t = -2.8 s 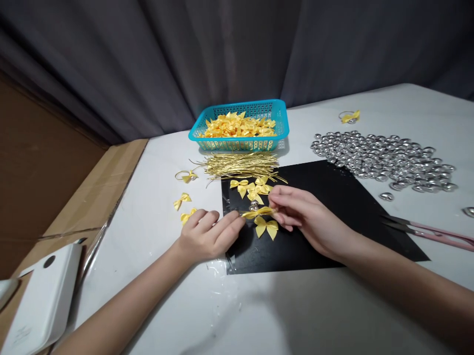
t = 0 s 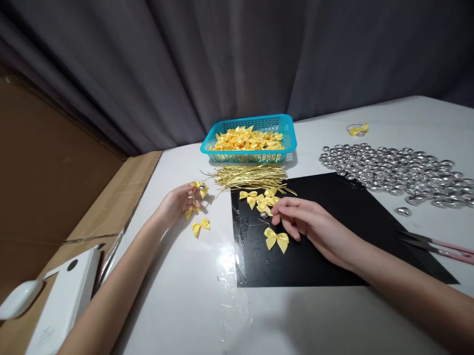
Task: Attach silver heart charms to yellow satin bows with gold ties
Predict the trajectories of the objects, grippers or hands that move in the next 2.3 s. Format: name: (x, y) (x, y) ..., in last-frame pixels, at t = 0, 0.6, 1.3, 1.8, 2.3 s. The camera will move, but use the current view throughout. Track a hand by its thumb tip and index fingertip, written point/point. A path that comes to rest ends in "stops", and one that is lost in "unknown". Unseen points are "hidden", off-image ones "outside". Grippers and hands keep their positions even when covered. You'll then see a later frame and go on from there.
yellow satin bow with gold tie and silver heart charm: (196, 187) (179, 186) (187, 188) (186, 191) (188, 194)
left hand: (197, 189)/(198, 192) (172, 187)/(180, 184) (182, 187)/(185, 190) (183, 193)/(181, 197) (180, 192)/(183, 183)

